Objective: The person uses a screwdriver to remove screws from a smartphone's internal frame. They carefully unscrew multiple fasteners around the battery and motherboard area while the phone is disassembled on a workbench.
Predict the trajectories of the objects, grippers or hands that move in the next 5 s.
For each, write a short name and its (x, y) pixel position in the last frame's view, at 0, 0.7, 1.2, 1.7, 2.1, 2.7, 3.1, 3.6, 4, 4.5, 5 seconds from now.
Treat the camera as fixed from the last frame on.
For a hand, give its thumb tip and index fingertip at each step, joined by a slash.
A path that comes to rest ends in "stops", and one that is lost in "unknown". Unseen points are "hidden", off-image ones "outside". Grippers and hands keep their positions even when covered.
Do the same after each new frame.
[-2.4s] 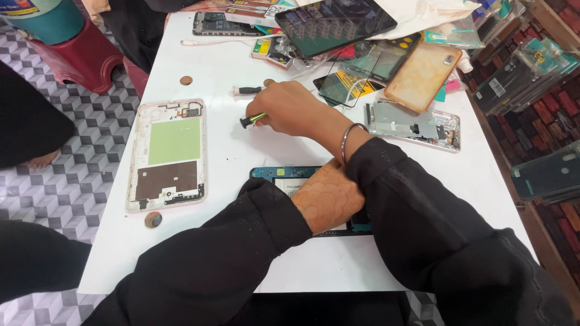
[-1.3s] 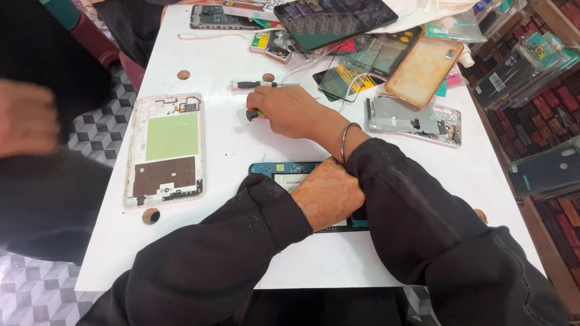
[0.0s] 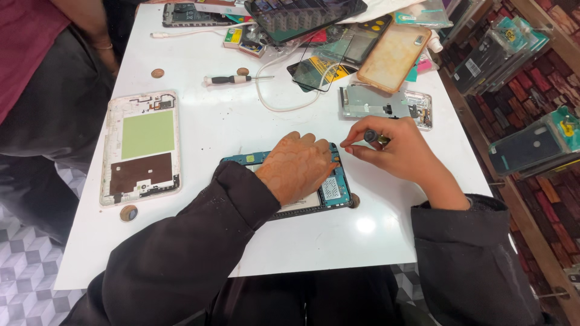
black and green screwdriver: (381, 139) (371, 150) (357, 156) (357, 154) (360, 148) (351, 151) (351, 153) (350, 157) (348, 155) (347, 148) (348, 150)
left hand: (334, 172)/(316, 164) (341, 192)/(326, 154) (339, 193)/(322, 155) (341, 193)/(324, 153) (339, 194)/(325, 152) (341, 193)/(323, 155) (341, 193)/(322, 155) (339, 200)/(320, 159) stops
right hand: (351, 151)/(351, 142) (353, 161)/(346, 142) (352, 165)/(337, 138) (352, 162)/(337, 136) (347, 159)/(338, 135) (350, 157)/(340, 140) (353, 155)/(340, 143) (353, 161)/(337, 152) (350, 159)/(338, 149) (345, 157)/(338, 143) (346, 158)/(336, 144)

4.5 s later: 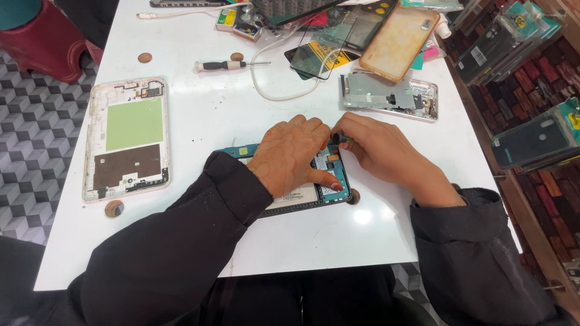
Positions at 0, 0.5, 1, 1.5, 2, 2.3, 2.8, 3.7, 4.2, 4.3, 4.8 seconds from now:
black and green screwdriver: (347, 139) (349, 141) (349, 143) (348, 144) (353, 142) (354, 140) (353, 141) (356, 142) (345, 153) (344, 153) (345, 145)
left hand: (339, 195)/(318, 153) (341, 196)/(321, 151) (341, 196)/(320, 152) (339, 194)/(320, 152) (338, 193)/(331, 148) (338, 193)/(331, 154) (338, 193)/(329, 157) (338, 196)/(327, 150) (339, 195)/(319, 156) (339, 195)/(319, 157) (339, 193)/(323, 148)
right hand: (345, 148)/(338, 134) (346, 149)/(336, 134) (347, 150)/(335, 135) (349, 149)/(336, 136) (351, 147)/(339, 132) (346, 148)/(340, 131) (346, 149)/(338, 133) (346, 152)/(336, 140) (355, 155)/(338, 146) (353, 155)/(337, 147) (351, 151)/(335, 135)

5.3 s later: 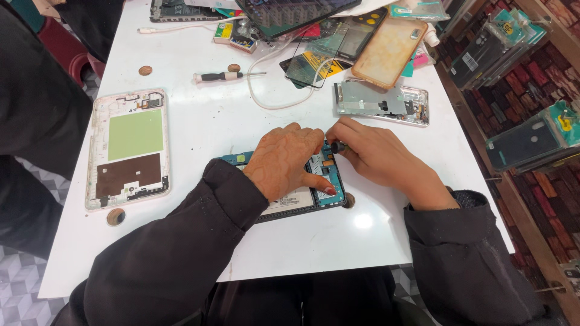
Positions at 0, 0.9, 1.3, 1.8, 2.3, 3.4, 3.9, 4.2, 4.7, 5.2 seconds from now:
black and green screwdriver: (343, 147) (344, 146) (340, 149) (337, 152) (340, 154) (353, 145) (353, 145) (362, 134) (363, 133) (358, 144)
left hand: (333, 197)/(314, 157) (334, 198)/(316, 156) (333, 198)/(316, 156) (333, 198)/(317, 156) (334, 197)/(316, 157) (332, 197)/(324, 158) (334, 185)/(329, 160) (325, 173)/(331, 159) (312, 165)/(333, 154) (322, 159)/(324, 145)
right hand: (338, 153)/(333, 140) (340, 155)/(330, 142) (345, 151)/(332, 143) (348, 151)/(332, 146) (349, 152)/(333, 149) (354, 145)/(338, 136) (352, 146)/(338, 137) (360, 136)/(346, 122) (359, 137)/(346, 123) (333, 159)/(345, 149)

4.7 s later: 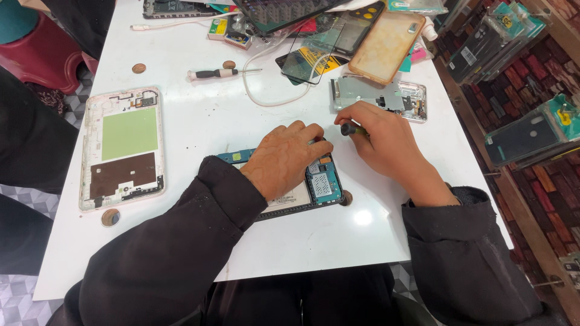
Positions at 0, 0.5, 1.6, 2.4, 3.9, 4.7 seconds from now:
black and green screwdriver: (359, 129) (354, 140) (351, 140) (343, 139) (336, 149) (351, 137)
left hand: (308, 162)/(329, 151) (318, 156)/(320, 142) (317, 161)/(317, 157) (316, 162)/(313, 159) (313, 163)/(310, 157) (316, 166)/(314, 154)
right hand: (356, 133)/(342, 119) (329, 155)/(341, 146) (334, 148)/(339, 143) (332, 147)/(331, 136) (333, 156)/(325, 146) (327, 148)/(333, 130)

